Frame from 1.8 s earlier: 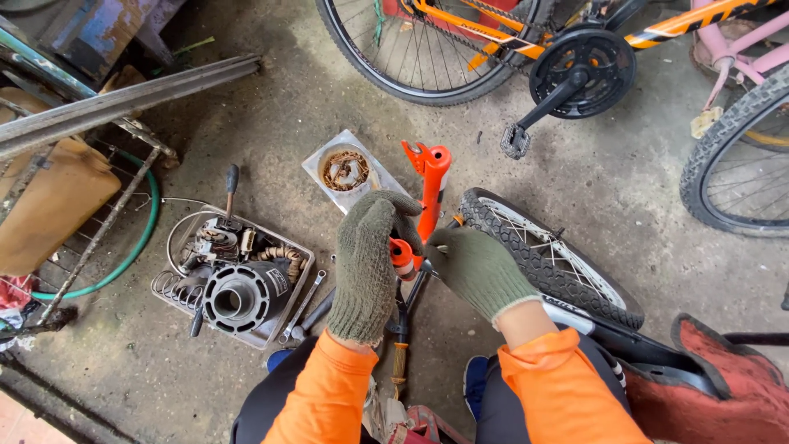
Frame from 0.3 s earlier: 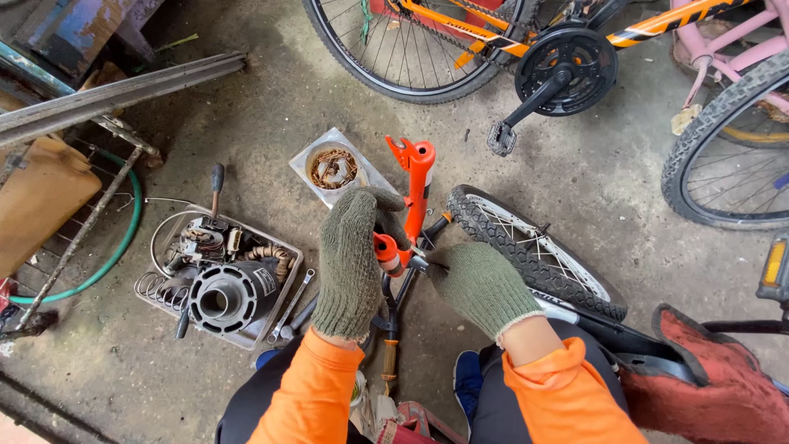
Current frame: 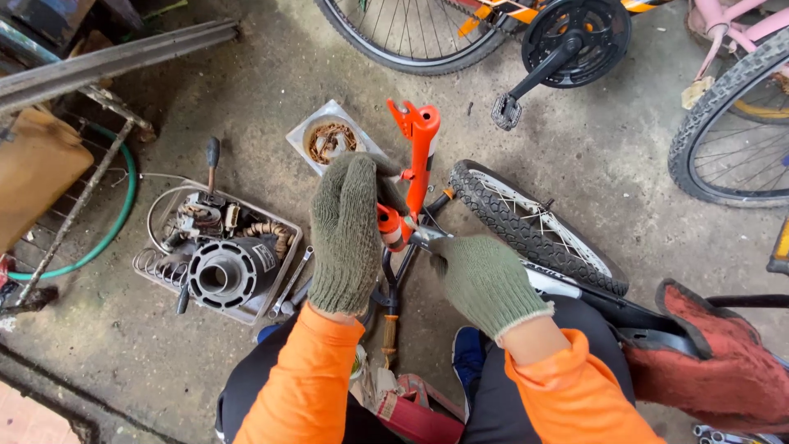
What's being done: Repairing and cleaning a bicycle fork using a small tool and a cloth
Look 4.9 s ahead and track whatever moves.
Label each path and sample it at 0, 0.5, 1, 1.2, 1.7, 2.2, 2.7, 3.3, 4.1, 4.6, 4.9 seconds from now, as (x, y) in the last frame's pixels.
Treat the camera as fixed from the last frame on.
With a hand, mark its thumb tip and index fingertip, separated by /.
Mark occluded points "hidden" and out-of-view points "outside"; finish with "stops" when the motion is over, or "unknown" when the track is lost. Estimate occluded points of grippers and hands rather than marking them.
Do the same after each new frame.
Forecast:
orange bicycle fork: (412, 185) (413, 190) (413, 189) (416, 189) (418, 189) (420, 189) (423, 189) (423, 187) (422, 185) (428, 183) (420, 184)
white and green toothbrush: (423, 238) (423, 237) (423, 230) (419, 232) (416, 244) (426, 239) (420, 188) (413, 179) (415, 182) (415, 185) (421, 186)
left hand: (362, 163)/(397, 177) (361, 178)/(385, 182) (369, 181)/(386, 181) (373, 182)/(388, 181) (379, 180)/(390, 175) (384, 179)/(390, 170) (393, 174)/(397, 164) (395, 178)/(401, 171) (384, 177)/(396, 173) (366, 174)/(399, 168) (342, 174)/(364, 158)
right hand: (437, 253)/(439, 254) (437, 265)/(435, 252) (446, 269)/(447, 261) (436, 271)/(437, 258) (440, 281)/(432, 245) (442, 263)/(442, 248) (435, 241)/(436, 214) (427, 233)/(423, 205) (423, 233)/(430, 222) (428, 225)/(425, 198) (445, 232)/(436, 210)

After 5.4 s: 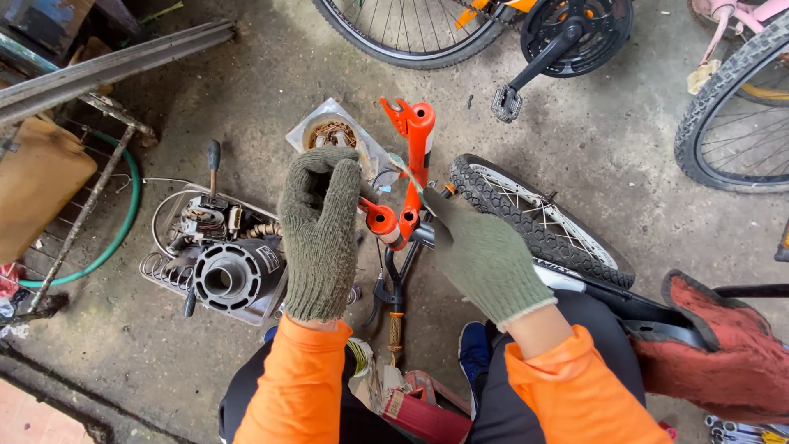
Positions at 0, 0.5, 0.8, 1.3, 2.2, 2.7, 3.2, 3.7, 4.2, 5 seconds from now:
white and green toothbrush: (412, 180) (408, 176) (412, 184) (406, 176) (408, 175) (410, 181) (414, 182) (415, 188) (412, 184) (425, 239)
left hand: (348, 177)/(340, 148) (347, 169)/(372, 163) (358, 176)/(346, 152) (349, 170)/(340, 145) (348, 165)/(347, 147) (345, 181)/(350, 150) (356, 177)/(355, 154) stops
right hand: (418, 214)/(431, 212) (438, 226)/(419, 194) (429, 228)/(425, 213) (419, 217)/(423, 199) (426, 223)/(427, 208) (420, 237)/(437, 241) (418, 231)/(426, 216) (451, 237)/(429, 200) (415, 226)/(437, 227) (434, 253)/(447, 225)

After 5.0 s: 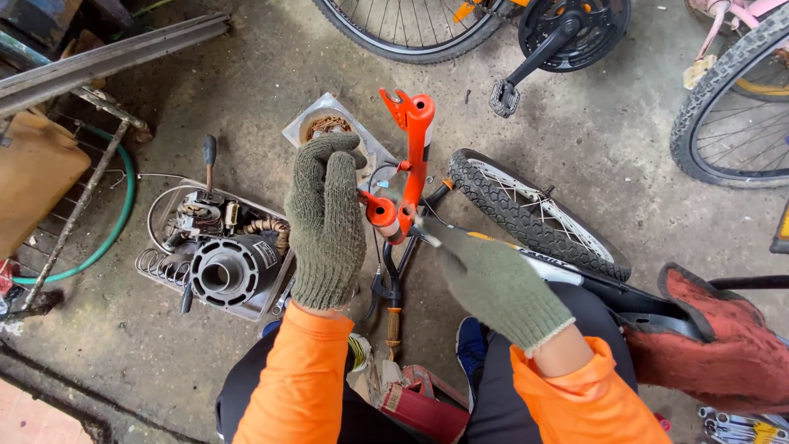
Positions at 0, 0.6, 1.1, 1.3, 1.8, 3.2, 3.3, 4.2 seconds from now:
orange bicycle fork: (411, 173) (399, 188) (409, 190) (415, 189) (417, 195) (401, 168) stops
white and green toothbrush: (423, 232) (416, 249) (423, 256) (422, 257) (420, 232) (455, 137) (443, 168) (443, 205)
left hand: (346, 180)/(351, 149) (369, 178)/(376, 152) (359, 184)/(377, 160) (369, 188)/(374, 161) (401, 210)/(352, 162) (404, 180)/(370, 152) (393, 174)/(368, 150) (332, 179)/(346, 148)
right hand: (431, 246)/(444, 219) (419, 279)/(412, 251) (468, 287)/(437, 263) (422, 280)/(417, 251) (437, 291)/(445, 271) (463, 196)/(456, 161) (458, 197)/(448, 165) (459, 248)/(450, 226)

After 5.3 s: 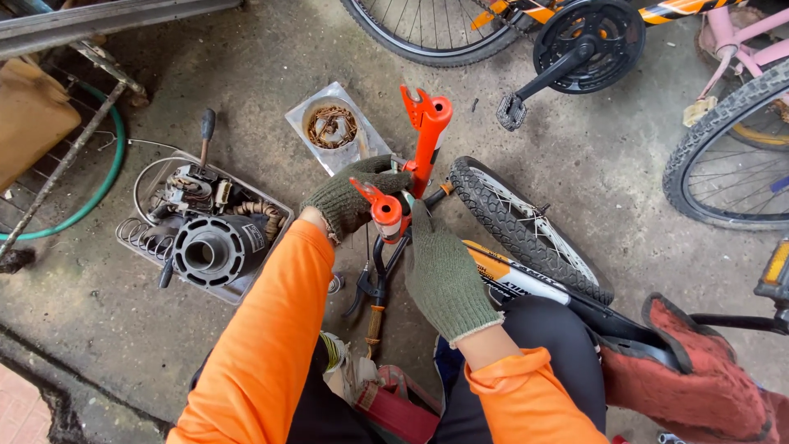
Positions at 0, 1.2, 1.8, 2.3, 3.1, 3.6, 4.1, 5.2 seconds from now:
white and green toothbrush: (411, 205) (418, 222) (414, 233) (426, 242) (376, 306) (345, 282) (360, 276) (344, 258)
left hand: (410, 181)/(408, 183) (393, 167)/(392, 160) (378, 158)/(376, 143) (357, 224)/(352, 202) (396, 326)/(389, 298) (350, 293)/(346, 283) (301, 276)/(291, 255) (318, 271)/(308, 243)
right hand: (411, 250)/(414, 206) (400, 257)/(406, 209) (423, 260)/(427, 251) (444, 297)/(447, 274) (377, 349)/(382, 317) (348, 321)/(355, 288) (359, 297)/(367, 277) (324, 300)/(331, 279)

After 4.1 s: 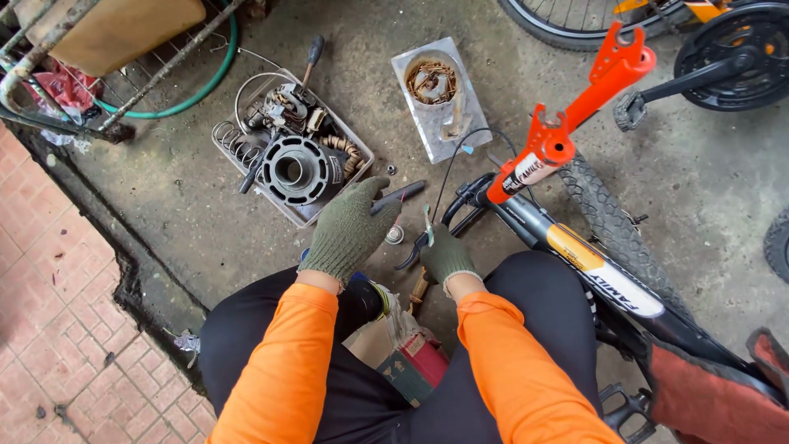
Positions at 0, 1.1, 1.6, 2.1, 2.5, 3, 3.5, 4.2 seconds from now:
white and green toothbrush: (429, 227) (430, 201) hidden hidden hidden hidden hidden hidden
red cloth with dark edging: (721, 397) (721, 397) (721, 397) (771, 427) (746, 397) (542, 343) (494, 300) (491, 185)
left hand: (398, 201)/(389, 180) (420, 198)/(414, 170) (504, 228)/(503, 199) (568, 291)/(568, 260) (691, 435)/(697, 312) (599, 368)/(612, 338) (504, 320)/(544, 278) (448, 164)/(456, 126)
right hand: (423, 246)/(433, 231) (403, 234)/(411, 218) (710, 350)/(750, 326) (774, 391)/(782, 377) outside outside/(711, 409) (596, 332)/(575, 301) (626, 207)/(663, 178)

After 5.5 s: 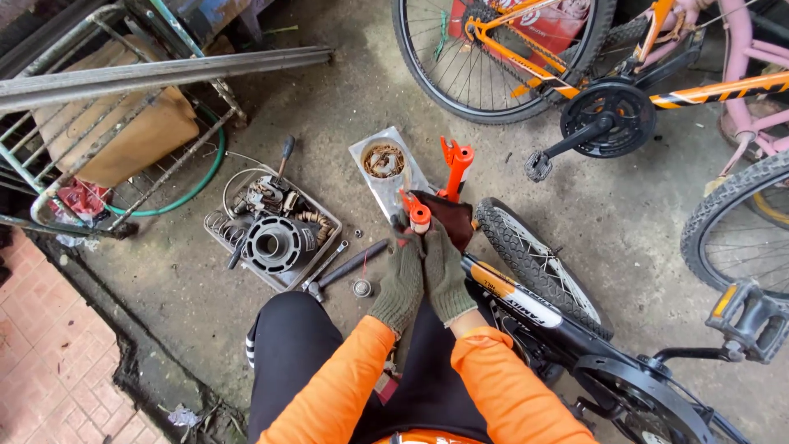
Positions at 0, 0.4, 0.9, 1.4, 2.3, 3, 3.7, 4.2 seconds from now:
red cloth with dark edging: (444, 222) (430, 205) (437, 218) (447, 219) (444, 205) (424, 223) (438, 227) (442, 228)
left hand: (418, 236)/(420, 206) (421, 227)/(417, 196) (424, 240)/(413, 204) (423, 227)/(404, 189) (401, 204)/(395, 171) (415, 202)/(421, 180) (459, 190)/(443, 155) (462, 185)/(445, 142)
right hand: (435, 238)/(429, 221) (436, 217)/(418, 185) (431, 234)/(439, 201) (433, 254)/(448, 236) (429, 231)/(451, 203) (408, 226)/(419, 199) (398, 243)/(408, 218) (399, 253)/(414, 238)

